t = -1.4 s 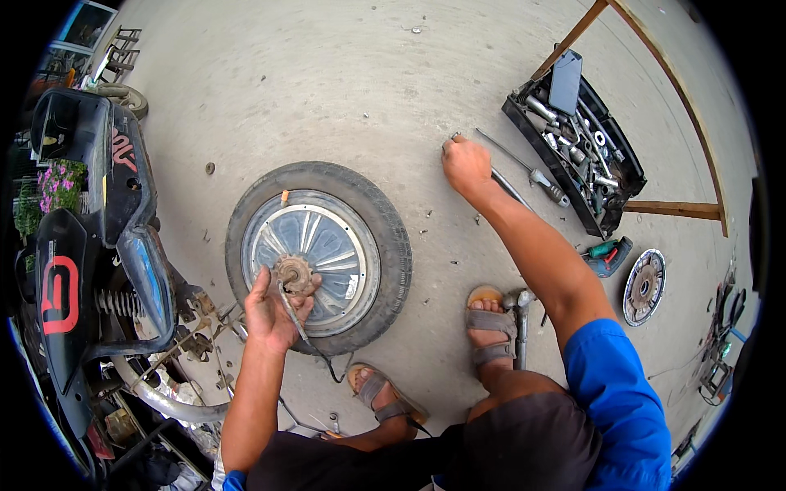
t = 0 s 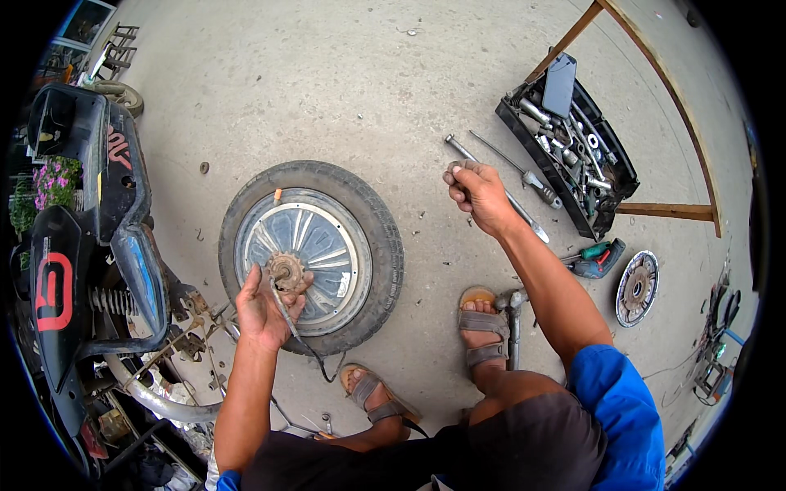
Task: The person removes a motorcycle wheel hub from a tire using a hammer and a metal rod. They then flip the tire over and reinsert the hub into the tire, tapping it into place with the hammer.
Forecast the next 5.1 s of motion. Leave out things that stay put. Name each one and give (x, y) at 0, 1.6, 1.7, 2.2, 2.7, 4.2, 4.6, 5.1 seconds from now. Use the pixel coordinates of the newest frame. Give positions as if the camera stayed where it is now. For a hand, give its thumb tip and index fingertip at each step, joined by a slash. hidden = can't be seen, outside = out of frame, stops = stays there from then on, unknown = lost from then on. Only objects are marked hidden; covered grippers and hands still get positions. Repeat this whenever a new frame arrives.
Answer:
hub-motor wheel with black tire: (312, 255) (310, 259) (310, 257) (336, 257) (359, 252) (348, 258) stops
round metal hub cover with sprocket: (297, 260) (304, 265) (304, 262) (329, 258) (357, 254) stops
ball-peen hammer: (515, 322) (515, 322) (515, 322) (515, 322) (515, 321) (356, 298) (390, 298) (352, 311)
left hand: (251, 262)/(283, 255) (274, 257)/(298, 250) (274, 254)/(297, 249) (293, 252)/(321, 247) (369, 276)/(357, 236) (375, 296)/(369, 228) (375, 300)/(366, 228) (378, 297)/(365, 220)
right hand: (454, 168)/(448, 177) (386, 262)/(396, 233) (384, 260)/(394, 233) (443, 240)/(447, 226) (505, 329)/(526, 322) (414, 307)/(459, 312) (412, 336)/(448, 319) (410, 309)/(458, 311)

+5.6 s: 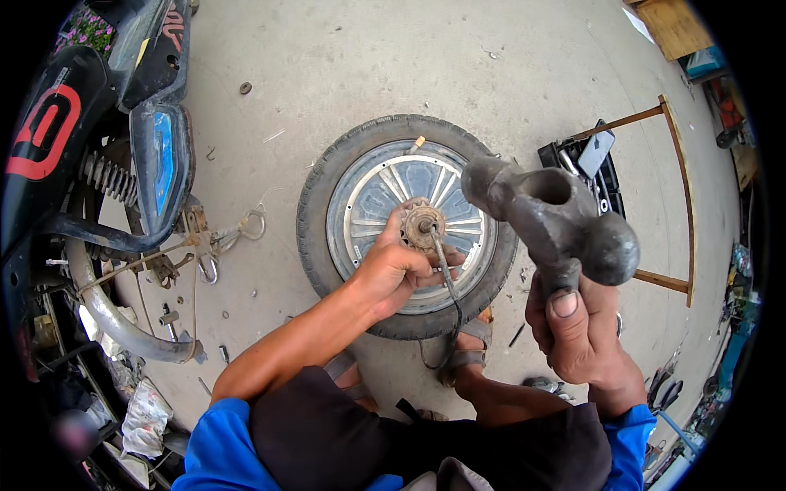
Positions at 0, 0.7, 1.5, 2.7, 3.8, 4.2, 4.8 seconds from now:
ball-peen hammer: (556, 252) (495, 261) (533, 239) (502, 267) (508, 260) (530, 245) (505, 264)
left hand: (426, 272)/(424, 202) (433, 274)/(432, 204) (432, 281)/(432, 214) (441, 280)/(438, 209) stops
right hand: (528, 287)/(524, 300) (494, 281)/(513, 299) (535, 272)/(527, 293) (505, 289)/(521, 308) (507, 286)/(519, 308) (537, 273)/(533, 296) (499, 287)/(512, 305)

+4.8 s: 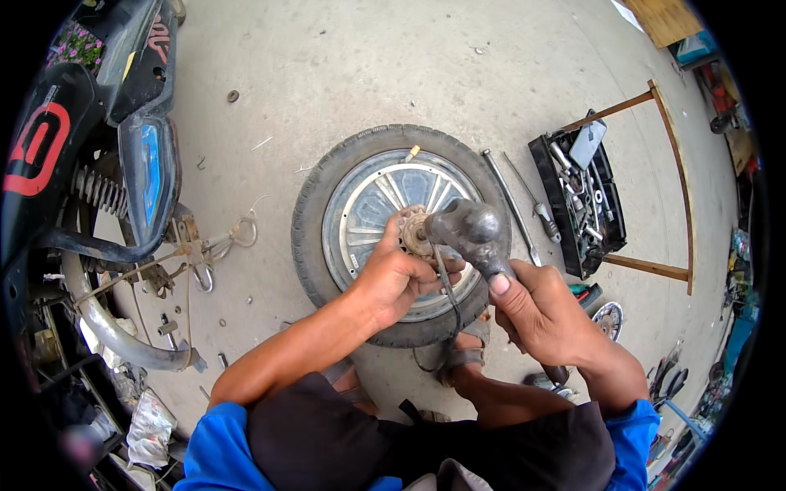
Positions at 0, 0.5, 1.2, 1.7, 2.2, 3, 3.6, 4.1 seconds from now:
hub-motor wheel with black tire: (400, 236) (400, 233) (403, 228) (407, 233) (403, 237) (443, 239) stops
round metal hub cover with sprocket: (407, 230) (408, 228) (411, 224) (414, 229) (408, 231) (420, 155) (415, 157) (369, 191)
ball-peen hammer: (489, 258) (502, 255) (517, 235) (485, 249) (473, 263) (606, 214) (514, 318) (562, 356)
left hand: (431, 276)/(419, 208) (432, 279)/(422, 209) (428, 272)/(421, 207) (433, 274)/(427, 212) (430, 281)/(423, 216) (428, 236)/(426, 145) (338, 228)/(363, 134) (278, 302)/(310, 191)
right hand: (488, 281)/(503, 299) (503, 284)/(501, 305) (531, 256)/(523, 291) (490, 267)/(496, 297) (480, 285)/(491, 306) (621, 224)/(582, 251) (510, 337)/(522, 338) (494, 277)/(480, 287)

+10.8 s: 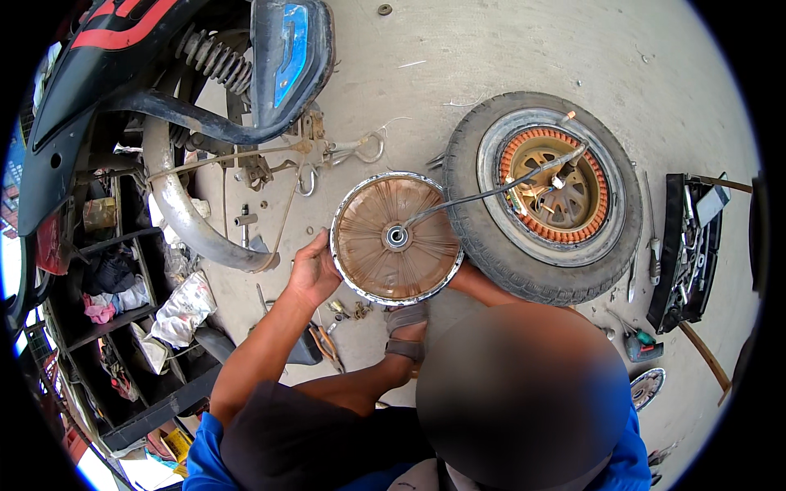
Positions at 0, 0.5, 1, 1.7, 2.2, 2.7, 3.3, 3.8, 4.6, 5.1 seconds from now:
hub-motor wheel with black tire: (543, 196) (543, 196) (543, 196) (543, 196) (543, 196) (544, 195) (541, 196) (536, 205) (534, 210) (535, 212)
round metal hub cover with sprocket: (395, 237) (398, 237) (391, 222) (376, 219) stops
left hand: (321, 227)/(347, 226) (327, 232)/(346, 228) (324, 222)/(338, 217) (311, 212)/(327, 207) (309, 209)/(328, 206) (306, 204)/(309, 209) (460, 193)/(462, 200) (457, 226)/(457, 214) (456, 213)/(448, 209) (460, 207)/(459, 211)

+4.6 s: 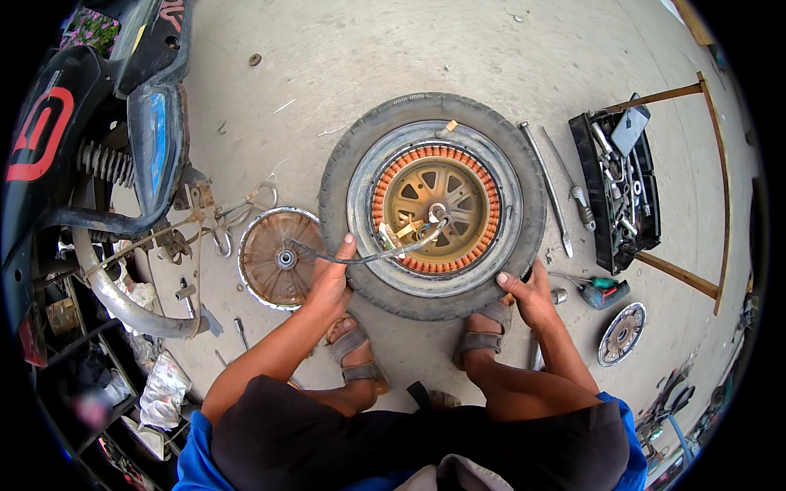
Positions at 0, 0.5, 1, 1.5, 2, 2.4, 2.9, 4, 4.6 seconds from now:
left hand: (350, 235)/(350, 232) (351, 228)/(361, 231) (354, 232)/(363, 239) (359, 245)/(355, 234) (354, 250)/(355, 239) (351, 251)/(354, 241) (350, 251)/(352, 241) (346, 249)/(350, 243) (344, 247)/(351, 243)
right hand: (499, 274)/(511, 249) (501, 273)/(510, 253) (502, 275)/(513, 251) (496, 284)/(508, 261) (490, 291)/(507, 260) (488, 292)/(507, 258) (489, 291)/(509, 257) (489, 288)/(508, 254) (492, 282)/(510, 254)

